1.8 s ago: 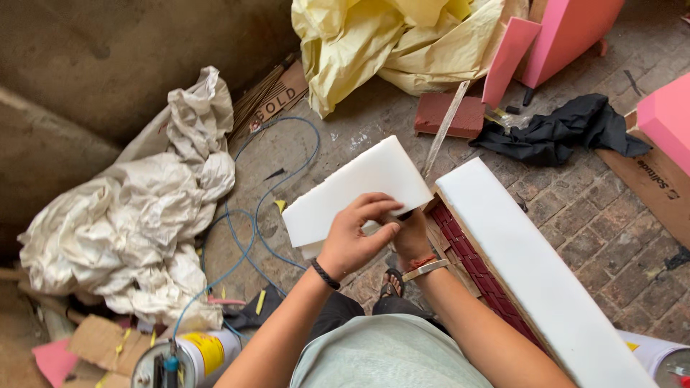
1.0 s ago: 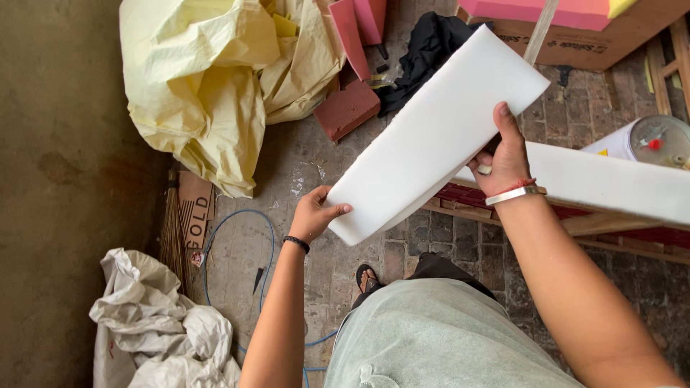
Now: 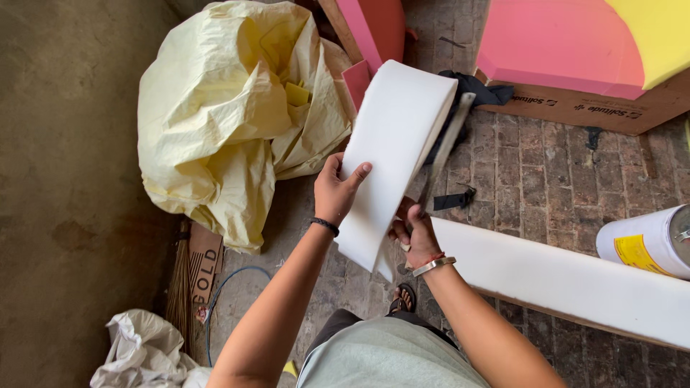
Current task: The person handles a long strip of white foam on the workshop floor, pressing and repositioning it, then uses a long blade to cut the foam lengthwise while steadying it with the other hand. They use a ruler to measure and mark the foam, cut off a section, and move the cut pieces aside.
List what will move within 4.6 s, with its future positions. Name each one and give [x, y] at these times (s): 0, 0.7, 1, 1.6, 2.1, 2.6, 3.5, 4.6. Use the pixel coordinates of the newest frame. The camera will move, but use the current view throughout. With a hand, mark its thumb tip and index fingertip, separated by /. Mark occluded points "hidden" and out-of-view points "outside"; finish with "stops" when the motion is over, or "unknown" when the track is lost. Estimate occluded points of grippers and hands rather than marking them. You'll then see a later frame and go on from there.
long white foam strip: [390, 156] [467, 128] [498, 124] [627, 47] outside outside [682, 18] [682, 18]
long metal blade: [445, 151] [579, 121] [629, 138] outside outside outside outside [426, 269]
left hand: [368, 165]/[353, 162] [381, 168]/[379, 167] [400, 133]/[393, 120] [469, 65]/[479, 33] [608, 11]/outside outside outside [572, 223]/[592, 239]
right hand: [412, 208]/[390, 200] [519, 119]/[511, 124] [551, 137]/[543, 143] [645, 89]/[644, 92] outside outside outside [447, 229]/[449, 233]

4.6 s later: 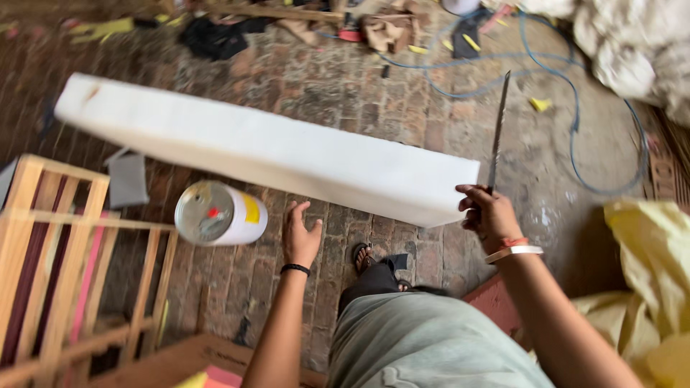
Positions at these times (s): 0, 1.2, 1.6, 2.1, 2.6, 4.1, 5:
long metal blade: [498, 140] [532, 6] outside outside outside [14, 100] [203, 213]
wooden panel covered in white foam: [270, 151] [272, 156] [256, 177] stops
left hand: [320, 220]/[308, 204] [421, 121]/[406, 119] [395, 86]/[382, 89] [336, 26]/[324, 34] [241, 34]/[230, 46] [109, 84]/[118, 97] [196, 193]/[203, 191]
right hand: [467, 188]/[460, 189] [557, 42]/[533, 50] outside outside outside [29, 62]/[34, 69] [157, 185]/[163, 190]

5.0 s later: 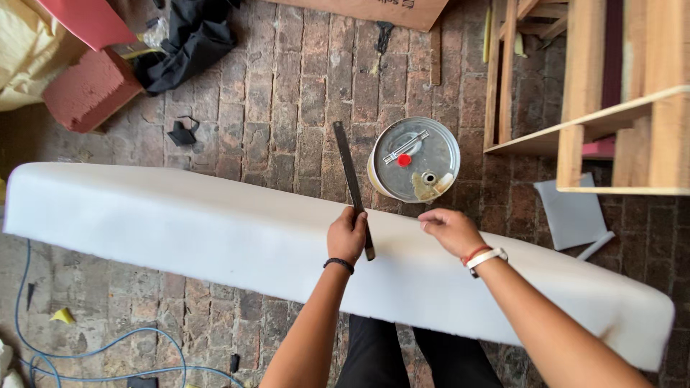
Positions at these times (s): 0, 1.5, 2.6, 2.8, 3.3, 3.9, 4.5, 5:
long metal blade: [353, 185] [348, 193] [347, 193] [350, 191] [411, 242] [430, 227] [433, 229] [425, 240]
white metal can with red cap: [413, 161] [440, 138] [428, 132] stops
left hand: [364, 214]/[359, 218] [351, 223]/[349, 226] [352, 224]/[350, 223] [354, 228]/[355, 228] [418, 275]/[415, 275] [433, 264]/[422, 263] [434, 265]/[423, 264] [425, 279]/[414, 277]
right hand: [422, 225]/[420, 219] [440, 110]/[450, 117] [453, 263]/[457, 256] [458, 268]/[459, 259] [482, 283]/[515, 259] [545, 283]/[589, 270] [543, 283]/[587, 269] [537, 302]/[580, 288]

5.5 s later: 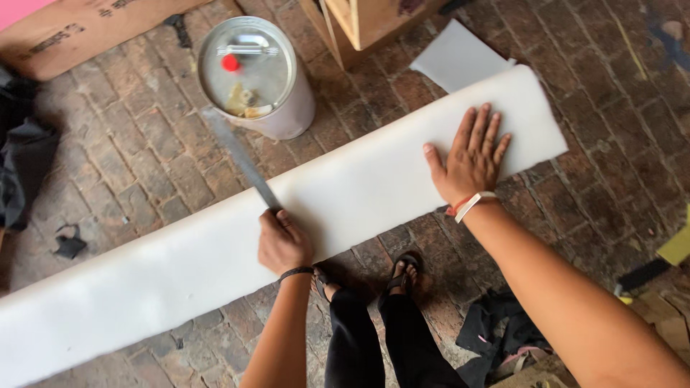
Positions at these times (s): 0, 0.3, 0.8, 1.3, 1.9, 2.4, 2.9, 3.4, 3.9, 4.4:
long metal blade: [248, 170] [253, 170] [157, 203] [163, 215] [130, 291] [114, 320] [54, 362] outside outside outside
left hand: [280, 209]/[279, 215] [281, 206]/[280, 209] [188, 244]/[198, 245] [185, 243]/[192, 243] [158, 310]/[167, 307] [141, 335]/[149, 333] [83, 375]/[90, 373] outside outside outside
right hand: [424, 147]/[473, 108] [313, 200]/[336, 152] [301, 190]/[329, 141] [248, 211]/[252, 167] [168, 258]/[153, 224] [181, 247]/[164, 215] [73, 317]/[57, 273] outside outside outside

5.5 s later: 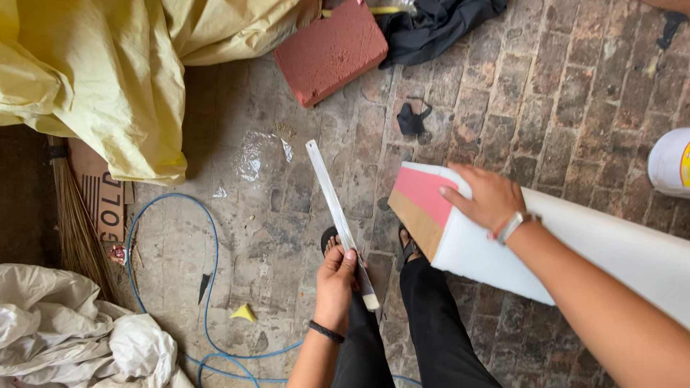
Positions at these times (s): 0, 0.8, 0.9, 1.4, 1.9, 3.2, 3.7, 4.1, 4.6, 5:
long metal blade: [341, 223] [311, 220] [319, 218] [334, 227] [375, 225] [506, 221] outside outside outside outside
left hand: [351, 251]/[358, 259] [322, 250]/[332, 252] [328, 252]/[337, 256] [341, 261]/[348, 268] [378, 259]/[384, 266] [479, 277]/[484, 290] [646, 375]/[624, 387] outside outside outside
right hand: [444, 196]/[453, 165] [446, 175]/[456, 161] [447, 172]/[462, 159] [490, 152]/[486, 152] [452, 165]/[467, 188] unknown

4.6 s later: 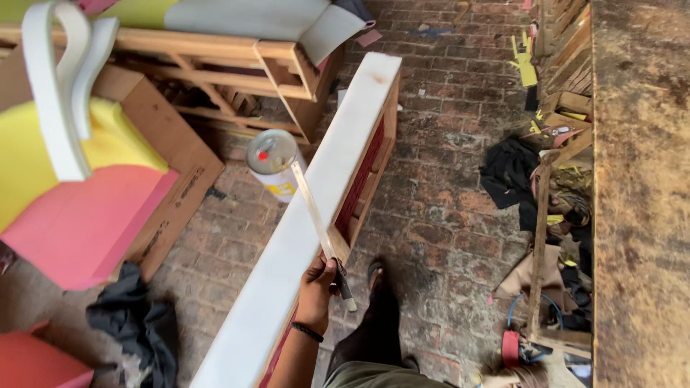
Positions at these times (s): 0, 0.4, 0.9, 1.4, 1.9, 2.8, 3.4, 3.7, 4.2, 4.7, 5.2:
long metal blade: [321, 232] [338, 111] [301, 57] [263, 49] [238, 41] stops
wooden panel covered in white foam: [318, 216] [318, 216] [318, 216] [318, 216] [318, 216] [318, 216] [291, 240] [278, 227] [280, 213] [269, 189] [269, 189]
left hand: [333, 261]/[339, 266] [347, 146]/[353, 149] [315, 91]/[319, 94] [278, 72]/[279, 77] [254, 61]/[245, 69] [323, 143]/[321, 145] [347, 182]/[344, 188] [354, 197]/[352, 202] [331, 182]/[331, 187] [324, 166]/[323, 171] [342, 184]/[338, 192]
right hand: outside/[674, 321] [518, 74]/[499, 56] [428, 52]/[423, 55] [371, 22]/[368, 27] [375, 56]/[375, 66] [366, 90]/[372, 105] [344, 84]/[346, 102] [325, 82]/[330, 102] [336, 87]/[351, 99] [336, 105]/[342, 111] [296, 120]/[298, 125]

